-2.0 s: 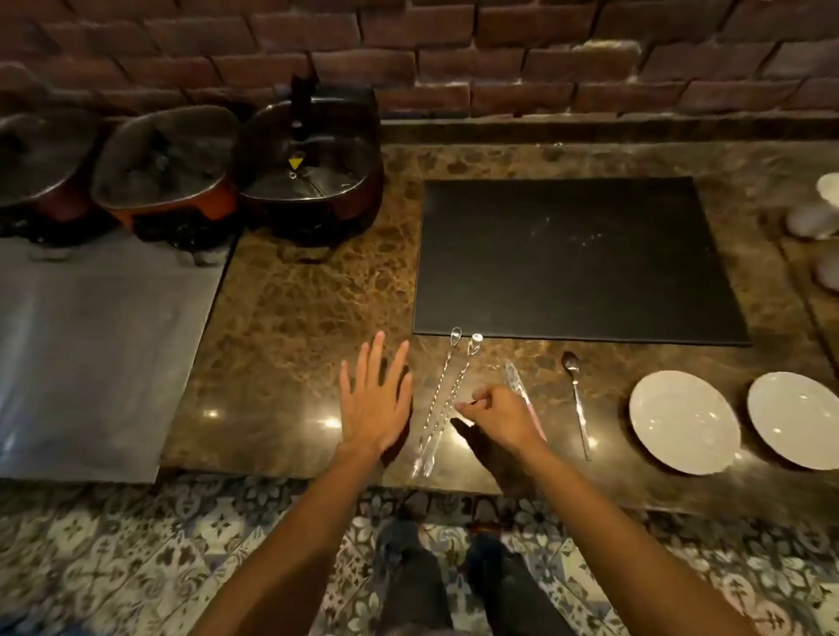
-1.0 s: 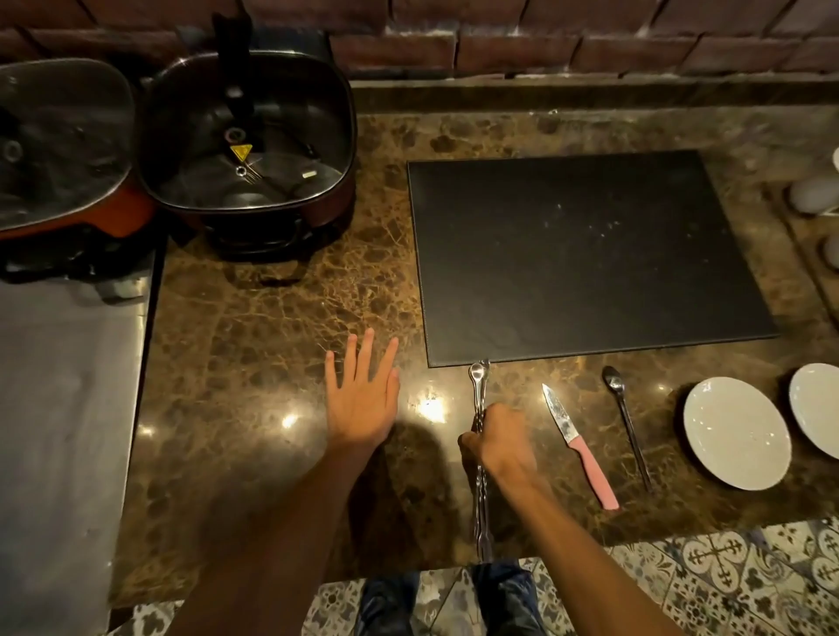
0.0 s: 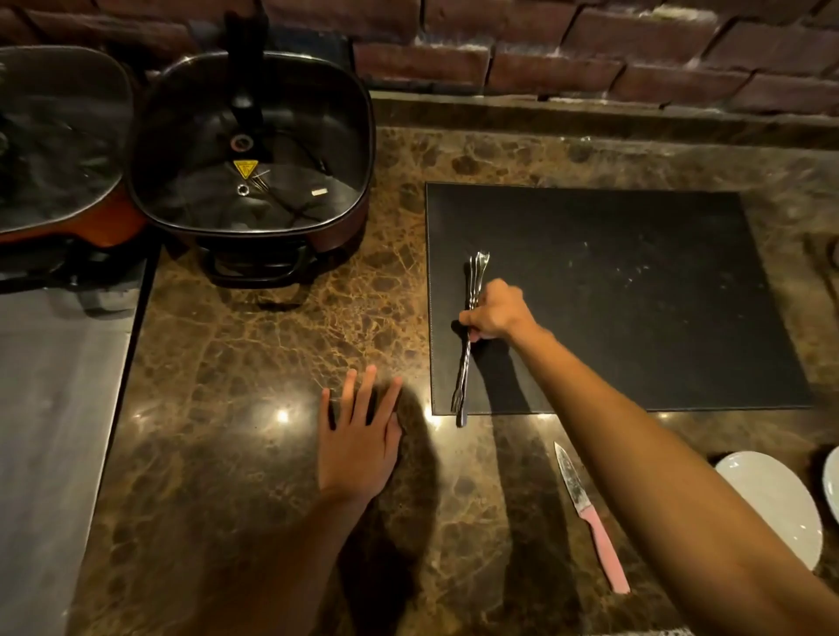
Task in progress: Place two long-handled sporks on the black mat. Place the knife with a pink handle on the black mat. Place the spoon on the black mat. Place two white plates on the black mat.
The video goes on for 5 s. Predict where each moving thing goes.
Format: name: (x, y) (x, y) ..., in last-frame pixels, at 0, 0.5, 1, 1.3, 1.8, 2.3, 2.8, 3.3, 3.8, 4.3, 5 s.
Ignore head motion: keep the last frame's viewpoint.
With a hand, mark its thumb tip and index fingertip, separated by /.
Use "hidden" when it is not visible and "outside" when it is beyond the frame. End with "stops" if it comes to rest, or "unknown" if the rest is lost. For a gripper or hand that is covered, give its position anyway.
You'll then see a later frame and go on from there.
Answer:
pink-handled knife: (590, 515) (590, 515) (590, 515) (583, 519) (562, 353) (530, 331) stops
metal spoon: (641, 487) (641, 487) (641, 487) (641, 487) (642, 487) (642, 486) (643, 486) (633, 469) (588, 335) (580, 320) (578, 318)
right hand: (462, 319)/(472, 322) (492, 329)/(498, 333) (580, 553)/(603, 548) (577, 543)/(585, 545) (554, 367)/(570, 372) (529, 342)/(537, 347) (632, 491)/(650, 496) (636, 476)/(636, 478) (584, 331)/(588, 327) (583, 341)/(586, 327) (753, 486)/(752, 484)

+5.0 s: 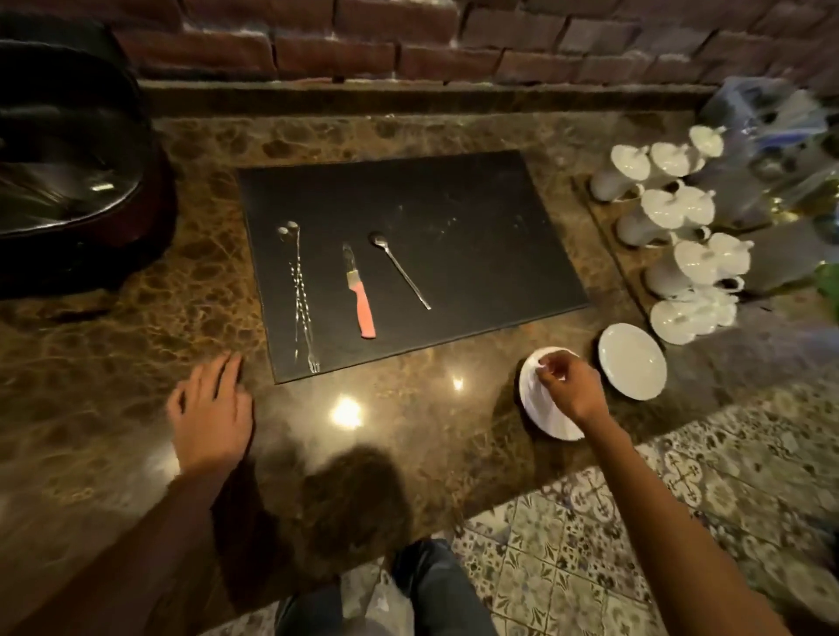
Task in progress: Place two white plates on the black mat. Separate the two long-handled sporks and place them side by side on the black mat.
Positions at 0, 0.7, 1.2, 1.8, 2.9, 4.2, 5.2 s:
small white plate: (554, 393) (554, 393) (561, 394) (505, 232) (474, 214) stops
small white plate: (632, 361) (632, 361) (632, 361) (632, 361) (631, 365) (522, 279) (519, 280)
left hand: (236, 391)/(233, 363) (455, 391)/(441, 358) (463, 387)/(456, 359) (466, 388)/(456, 359) (461, 389)/(450, 361) (459, 392)/(454, 362) (217, 345)/(203, 311)
right hand: (541, 371)/(542, 371) (600, 384)/(604, 385) (593, 386)/(590, 390) (531, 251)/(531, 250) (633, 336)/(626, 335) (559, 277)/(560, 272) (350, 344)/(341, 337)

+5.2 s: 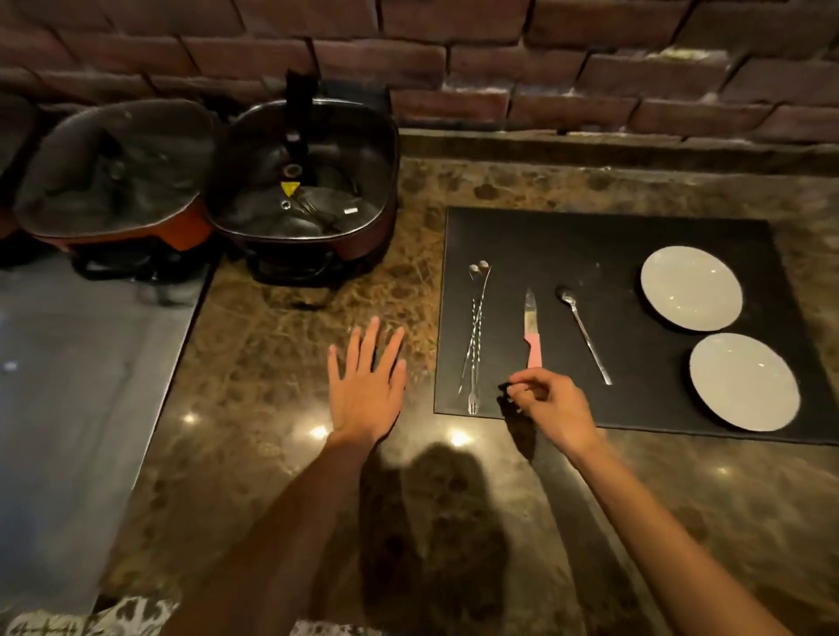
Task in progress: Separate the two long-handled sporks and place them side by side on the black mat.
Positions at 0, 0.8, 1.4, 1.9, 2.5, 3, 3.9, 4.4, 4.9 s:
long twisted metal spork: (476, 330) (475, 330) (481, 335) (485, 335) (511, 339) stops
left hand: (399, 362)/(396, 328) (398, 338)/(398, 311) stops
right hand: (517, 398)/(510, 388) (474, 310)/(474, 318) (478, 313)/(485, 325) (470, 311)/(486, 325) (512, 318)/(509, 317) (509, 310)/(513, 314) (520, 311)/(522, 313) (514, 313)/(517, 316) (483, 316)/(486, 320)

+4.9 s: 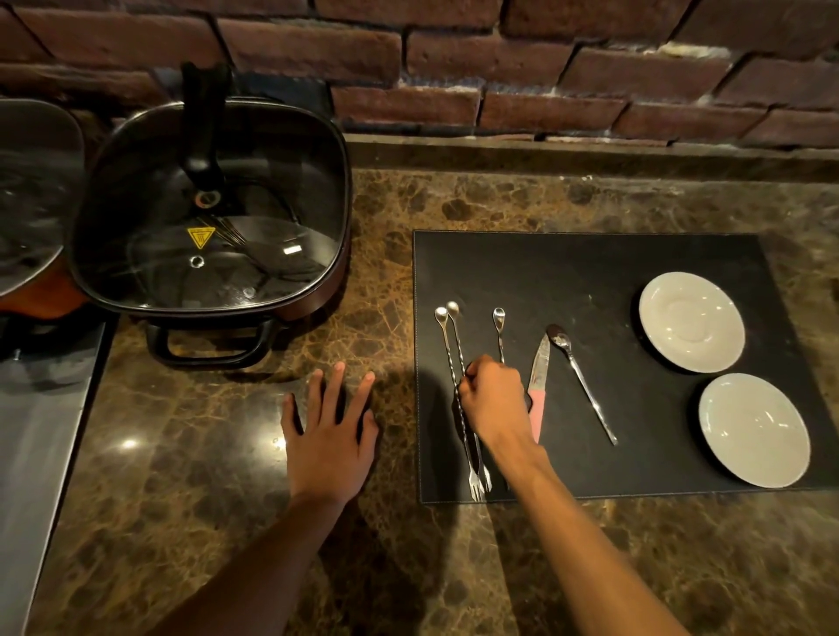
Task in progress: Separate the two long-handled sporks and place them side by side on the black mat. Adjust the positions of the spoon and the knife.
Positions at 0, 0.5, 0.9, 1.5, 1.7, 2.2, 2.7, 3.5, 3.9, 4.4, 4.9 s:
long twisted metal spork: (459, 401) (459, 401) (459, 401) (454, 401) (440, 400) stops
metal spoon: (585, 384) (585, 384) (585, 384) (585, 384) (585, 384) (585, 384) (585, 384) (584, 384) (589, 383) (612, 378) (616, 379)
right hand: (468, 377)/(472, 380) (476, 382)/(478, 395) (477, 382)/(481, 393) (459, 395)/(456, 391) (447, 394)/(442, 389) (443, 390)/(440, 386) (446, 391)/(441, 389) (579, 382)/(586, 383) (584, 383)/(591, 387) (613, 386)/(615, 392) (572, 388)/(585, 395)

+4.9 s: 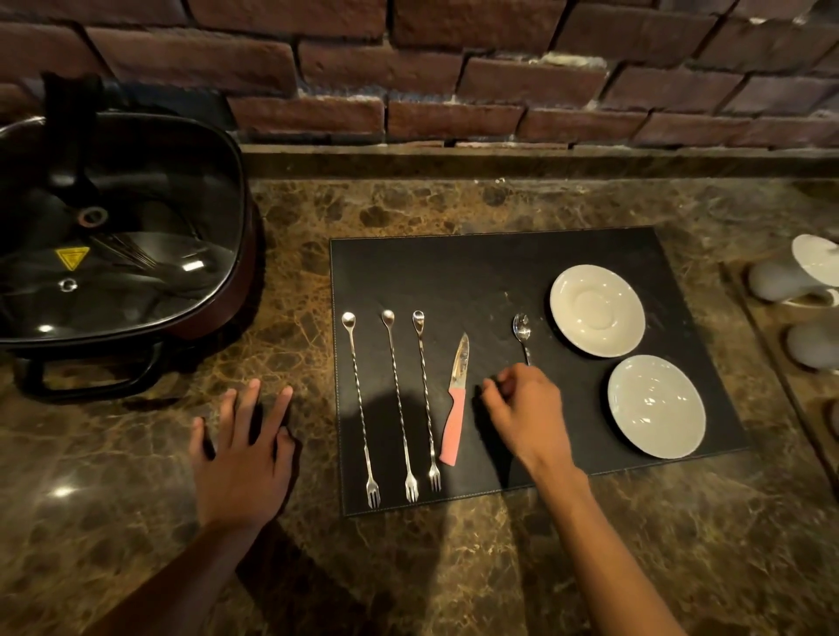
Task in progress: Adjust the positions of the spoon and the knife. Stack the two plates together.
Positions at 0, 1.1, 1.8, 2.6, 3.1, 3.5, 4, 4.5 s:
pink-handled knife: (456, 397) (479, 381) stops
small white plate: (657, 407) (657, 407) (657, 407) (657, 407) (657, 407) (659, 407) (639, 404) (641, 355)
left hand: (277, 435)/(276, 394) (276, 437)/(277, 394) (286, 436)/(279, 396) (372, 465)/(365, 421) (613, 450)/(599, 421) (645, 415)/(596, 388) (619, 421)/(607, 385) (608, 360)/(592, 328)
right hand: (486, 383)/(499, 389) (471, 394)/(486, 404) (474, 399)/(490, 405) (536, 456)/(551, 442) (722, 449)/(723, 421) (718, 398)/(711, 386) (703, 406)/(688, 400) (707, 353)/(700, 350)

